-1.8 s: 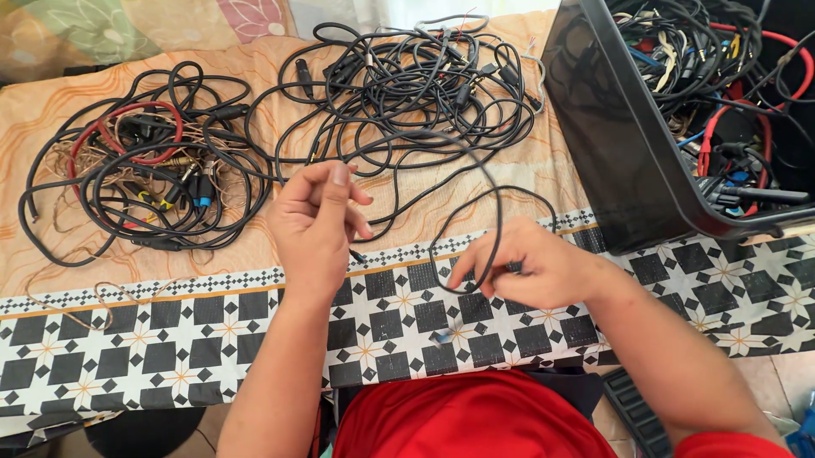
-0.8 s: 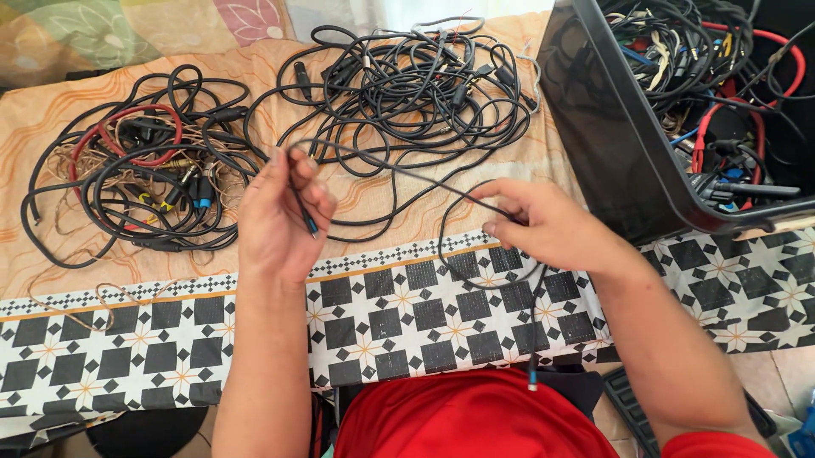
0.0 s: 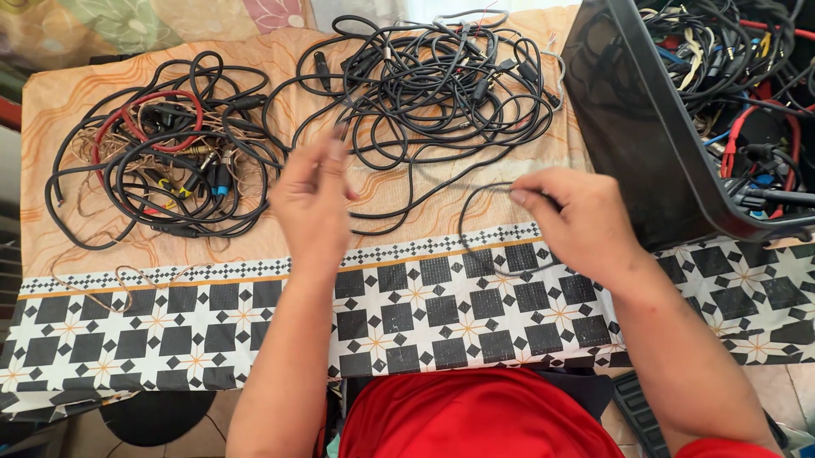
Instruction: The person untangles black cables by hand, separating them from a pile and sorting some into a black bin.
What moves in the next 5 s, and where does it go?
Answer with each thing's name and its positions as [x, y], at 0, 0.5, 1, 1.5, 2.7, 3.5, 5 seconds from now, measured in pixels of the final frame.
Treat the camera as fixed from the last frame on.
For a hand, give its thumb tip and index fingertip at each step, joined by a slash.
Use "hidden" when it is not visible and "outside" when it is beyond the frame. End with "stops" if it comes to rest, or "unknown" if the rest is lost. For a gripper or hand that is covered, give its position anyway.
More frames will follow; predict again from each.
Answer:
black USB cable with blue plugs: [469, 197] [475, 252] [477, 249] [493, 284] [490, 270] [498, 277] [531, 271]
left hand: [339, 147]/[340, 129] [463, 248]/[465, 238] [434, 231]/[447, 200] [455, 235]/[464, 209] [459, 229]/[474, 202] [447, 225]/[462, 212] [468, 236]/[481, 210]
right hand: [518, 193]/[519, 183] [487, 241]/[499, 236] [505, 207]/[499, 221] [493, 210]/[490, 225] [488, 218]/[481, 206] [488, 234]/[477, 228] [523, 242]/[518, 214]

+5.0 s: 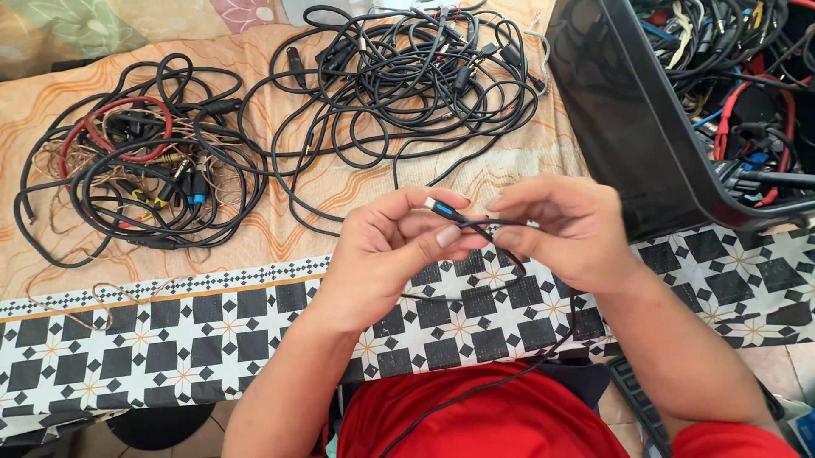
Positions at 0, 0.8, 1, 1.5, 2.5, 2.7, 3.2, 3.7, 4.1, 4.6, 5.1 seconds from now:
black USB cable with blue plugs: [516, 265] [507, 248] [501, 236] [501, 237] [494, 234] [490, 242] [488, 253] [466, 273] [466, 270] [455, 277] [486, 279]
left hand: [448, 233]/[461, 204] [455, 232]/[468, 198] [447, 231]/[464, 192] [459, 234]/[471, 205] [433, 212]/[441, 195] [430, 211]/[438, 194] [426, 211]/[434, 197] [419, 198]/[430, 191] [416, 191]/[428, 191] [429, 195]/[435, 187] [424, 192]/[428, 182]
right hand: [507, 235]/[500, 206] [495, 224]/[486, 211] [500, 219]/[496, 208] [501, 217]/[493, 204] [477, 245]/[481, 193] [478, 217]/[475, 191] [474, 210]/[467, 204] [464, 218]/[453, 213] [459, 230]/[442, 224] [432, 246]/[433, 220] [459, 212]/[457, 209]

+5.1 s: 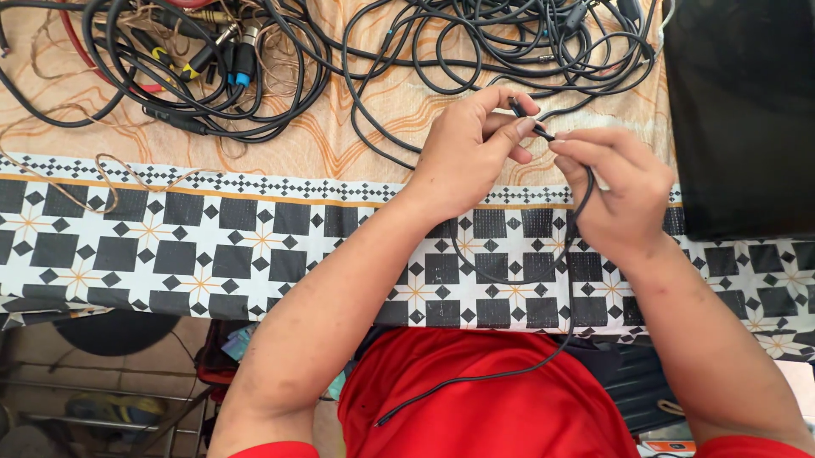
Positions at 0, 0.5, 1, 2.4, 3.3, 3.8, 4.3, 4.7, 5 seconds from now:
black USB cable with blue plugs: [569, 229] [610, 224] [631, 223] [606, 169] [571, 135] [587, 143] [592, 134] [588, 140] [581, 152]
left hand: [528, 123]/[531, 114] [543, 127]/[549, 119] [536, 122]/[541, 112] [470, 78]/[476, 68] [515, 116]/[519, 107] [527, 138]/[539, 91] [508, 93]/[523, 82] [565, 160]/[573, 109] [566, 159]/[584, 127]
right hand: [559, 154]/[561, 150] [660, 117]/[586, 147] [747, 107]/[579, 146] [707, 120]/[636, 92] [578, 151]/[601, 126] [594, 155]/[603, 141] [604, 143]/[616, 135] [595, 149]/[606, 138] [588, 158]/[595, 151]

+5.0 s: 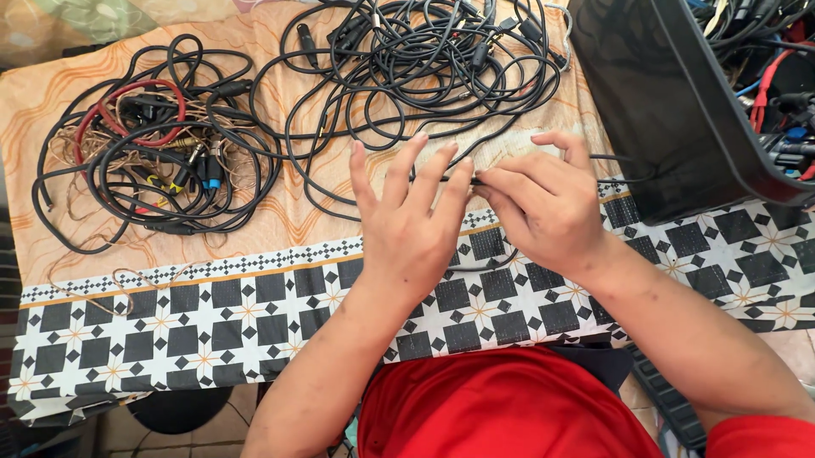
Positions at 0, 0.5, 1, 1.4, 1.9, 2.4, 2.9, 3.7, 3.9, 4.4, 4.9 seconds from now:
black USB cable with blue plugs: [474, 182] [470, 193] [465, 187] [467, 183] [468, 186] [470, 185] [468, 182] [466, 188] [468, 184] [480, 176] [478, 165]
left hand: [464, 191]/[464, 162] [458, 197]/[456, 182] [450, 196]/[443, 183] [468, 218]/[452, 184] [417, 210]/[431, 214] [415, 216]/[422, 202] [408, 201]/[412, 187] [398, 161]/[397, 154] [398, 158]/[395, 148] [396, 154]/[390, 145] [400, 163]/[391, 156]
right hand: [487, 184]/[485, 179] [482, 184]/[480, 179] [468, 205]/[475, 170] [492, 186]/[477, 163] [501, 182]/[481, 163] [501, 187]/[485, 166] [490, 182]/[492, 170] [485, 209]/[470, 201] [474, 213]/[470, 194] [472, 207]/[478, 182] [546, 161]/[531, 181]

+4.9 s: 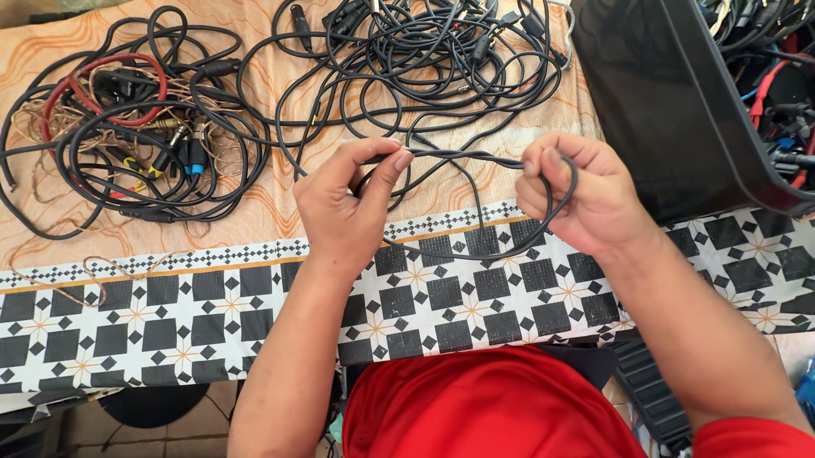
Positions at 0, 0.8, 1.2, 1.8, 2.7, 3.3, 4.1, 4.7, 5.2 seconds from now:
black USB cable with blue plugs: [484, 158] [478, 157] [469, 147] [457, 115] [487, 138] [488, 154] [493, 167] [477, 180] [473, 190]
left hand: [403, 153]/[394, 144] [351, 129]/[341, 123] [346, 129]/[339, 123] [326, 122]/[319, 121] [397, 160]/[400, 150] [391, 165]/[389, 144] [376, 164]/[386, 151] [444, 194]/[424, 159] [469, 204]/[463, 182]
right hand: [554, 155]/[536, 175] [576, 138]/[491, 157] [529, 159]/[507, 149] [585, 114]/[522, 106] [504, 147]/[507, 129] [509, 160]/[507, 148] [523, 171]/[512, 163] [498, 185]/[487, 174] [486, 188]/[485, 180]

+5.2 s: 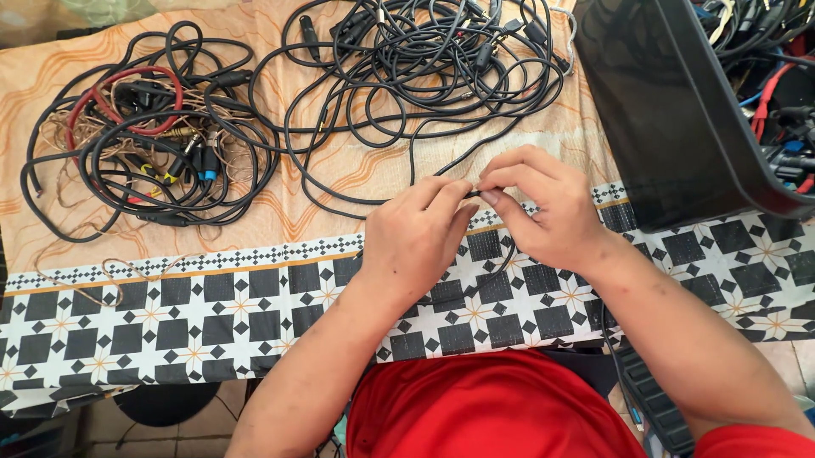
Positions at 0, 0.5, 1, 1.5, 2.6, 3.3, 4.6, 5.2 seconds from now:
black USB cable with blue plugs: [476, 193] [481, 195] [467, 194] [465, 197] [475, 202] [480, 213] [506, 183] [506, 187]
left hand: [473, 207]/[466, 185] [463, 204]/[464, 187] [471, 246]/[466, 195] [475, 218]/[465, 187] [459, 212]/[456, 192] [451, 211]/[459, 200] [432, 186]/[449, 182] [422, 181]/[435, 179]
right hand: [489, 191]/[488, 183] [479, 202]/[483, 179] [494, 194]/[473, 172] [483, 196]/[472, 178] [490, 204]/[474, 165] [497, 209]/[483, 199] [530, 173]/[523, 147] [512, 177]/[515, 169]

